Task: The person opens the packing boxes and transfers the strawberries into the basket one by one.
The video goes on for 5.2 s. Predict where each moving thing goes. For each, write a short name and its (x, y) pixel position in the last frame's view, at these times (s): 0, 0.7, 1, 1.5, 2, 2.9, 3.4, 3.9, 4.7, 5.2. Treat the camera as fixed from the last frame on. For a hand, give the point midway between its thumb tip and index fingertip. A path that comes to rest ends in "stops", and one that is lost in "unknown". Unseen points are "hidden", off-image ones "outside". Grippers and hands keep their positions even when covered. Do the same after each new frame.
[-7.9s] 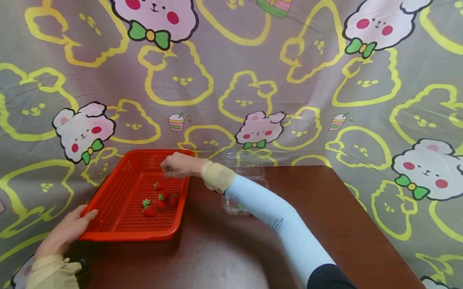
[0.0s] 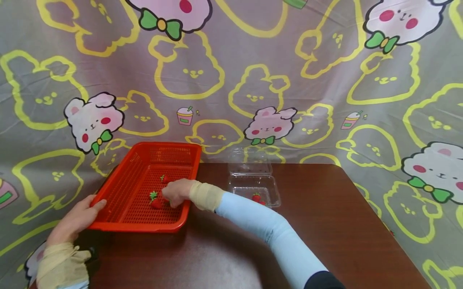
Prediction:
red strawberry with green leaves: (257, 198) (257, 198) (257, 198) (257, 198) (257, 198) (257, 198) hidden hidden (247, 178) (227, 158)
right hand: (172, 203) (167, 194) (172, 181) (208, 161) (234, 167) (253, 197) (255, 201) (254, 200) (243, 180) (224, 163)

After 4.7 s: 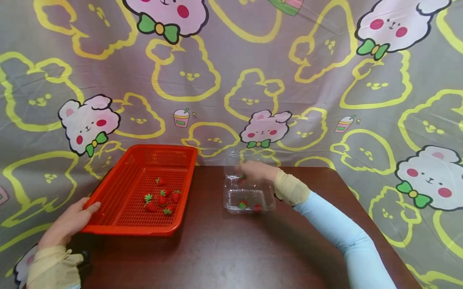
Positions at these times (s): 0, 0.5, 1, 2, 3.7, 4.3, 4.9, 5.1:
red strawberry with green leaves: (242, 180) (223, 160) (197, 161) (161, 195) (159, 213) stops
right hand: (239, 182) (220, 165) (193, 166) (157, 200) (150, 192) (183, 165) (225, 168) (233, 177)

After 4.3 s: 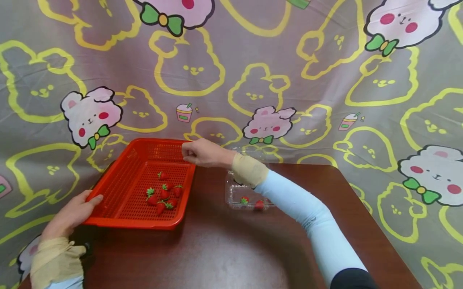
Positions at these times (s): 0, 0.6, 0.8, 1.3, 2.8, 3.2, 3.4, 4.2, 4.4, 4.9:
red strawberry with green leaves: (245, 201) (245, 201) (245, 201) (245, 201) (243, 189) (236, 172) (228, 167) (175, 150) (165, 152) (152, 162)
right hand: (185, 161) (227, 165) (235, 174) (241, 192) (244, 191) (235, 175) (226, 171) (173, 154) (162, 156) (153, 165)

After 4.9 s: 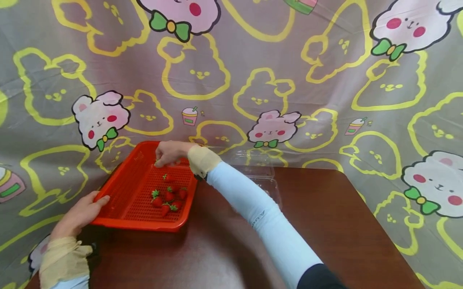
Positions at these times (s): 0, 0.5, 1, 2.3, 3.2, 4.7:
red strawberry with green leaves: (158, 165) hidden hidden (164, 188) stops
right hand: (158, 167) (157, 178) (156, 186) (165, 166) (225, 150) (265, 203)

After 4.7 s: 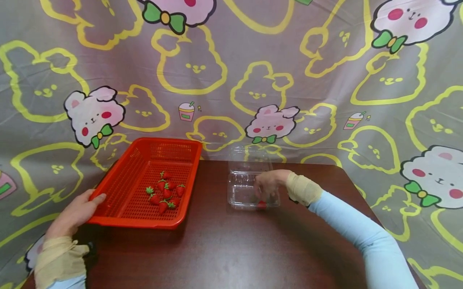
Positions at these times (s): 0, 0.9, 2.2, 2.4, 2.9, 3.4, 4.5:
red strawberry: (262, 205) (260, 204) (258, 188) (256, 182) (240, 170) (214, 169) hidden
right hand: (264, 199) (263, 203) (259, 189) (258, 183) (242, 172) (215, 170) unknown

